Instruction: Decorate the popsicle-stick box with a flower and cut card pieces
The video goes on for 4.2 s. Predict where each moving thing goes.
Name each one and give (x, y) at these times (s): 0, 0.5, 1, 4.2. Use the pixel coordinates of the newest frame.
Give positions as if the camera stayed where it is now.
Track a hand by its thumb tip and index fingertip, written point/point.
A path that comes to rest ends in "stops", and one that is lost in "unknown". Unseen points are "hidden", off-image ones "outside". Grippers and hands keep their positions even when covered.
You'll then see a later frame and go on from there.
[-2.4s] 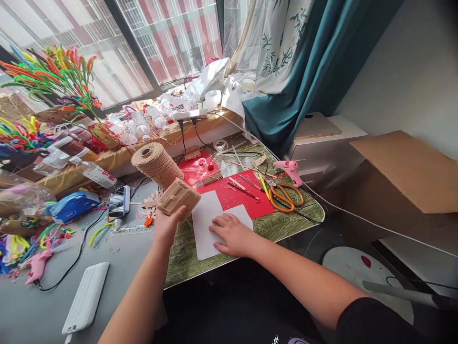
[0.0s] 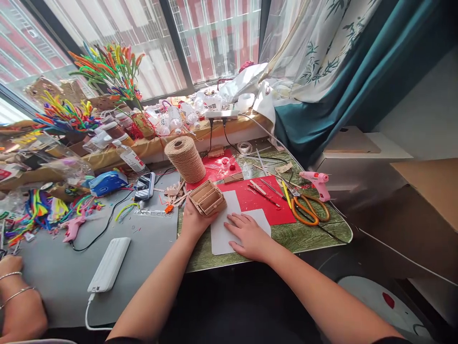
right hand: (231, 243)/(225, 225) (229, 244)/(224, 227) (227, 242)/(223, 229) (218, 233)/(226, 241)

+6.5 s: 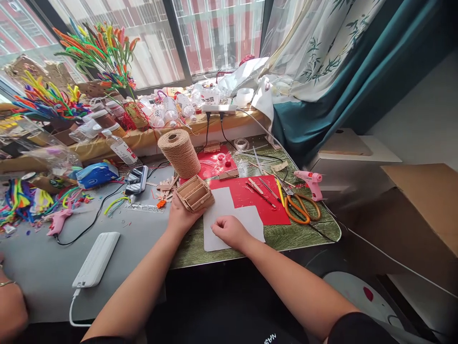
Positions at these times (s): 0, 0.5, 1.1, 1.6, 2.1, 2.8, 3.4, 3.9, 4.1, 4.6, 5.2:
popsicle-stick box: (195, 195) (191, 192) (174, 191) (206, 202) (222, 198) (216, 200) (218, 201) (217, 205) (217, 204) (218, 208) (214, 198)
left hand: (204, 211)/(184, 189) (199, 206)/(179, 186) (165, 199)/(175, 186) (185, 204)/(205, 196) (196, 215)/(200, 213) (215, 246)/(217, 231) (224, 260)/(223, 233) (221, 251)/(227, 234) stops
right hand: (212, 227)/(223, 233) (212, 227)/(222, 233) (212, 229)/(217, 234) (232, 202)/(219, 195) (224, 205)/(236, 185) (216, 216)/(223, 189) (217, 216)/(225, 190) (216, 220)/(225, 193) (216, 220)/(225, 192) (216, 219)/(225, 191) (214, 215)/(224, 187)

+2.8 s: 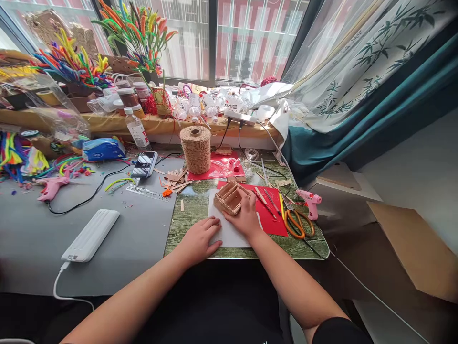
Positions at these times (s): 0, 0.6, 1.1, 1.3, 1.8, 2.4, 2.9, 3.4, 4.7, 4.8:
left hand: (221, 242)/(224, 228) (227, 256)/(229, 231) (223, 248)/(231, 233) stops

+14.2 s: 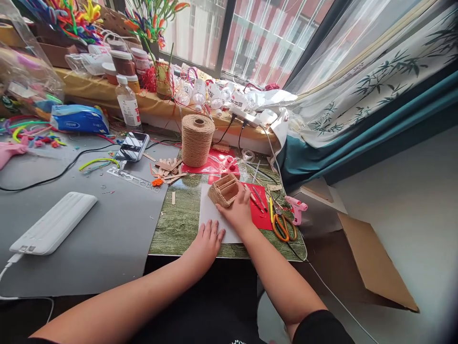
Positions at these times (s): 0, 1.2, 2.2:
popsicle-stick box: (224, 191) (223, 189) (225, 202)

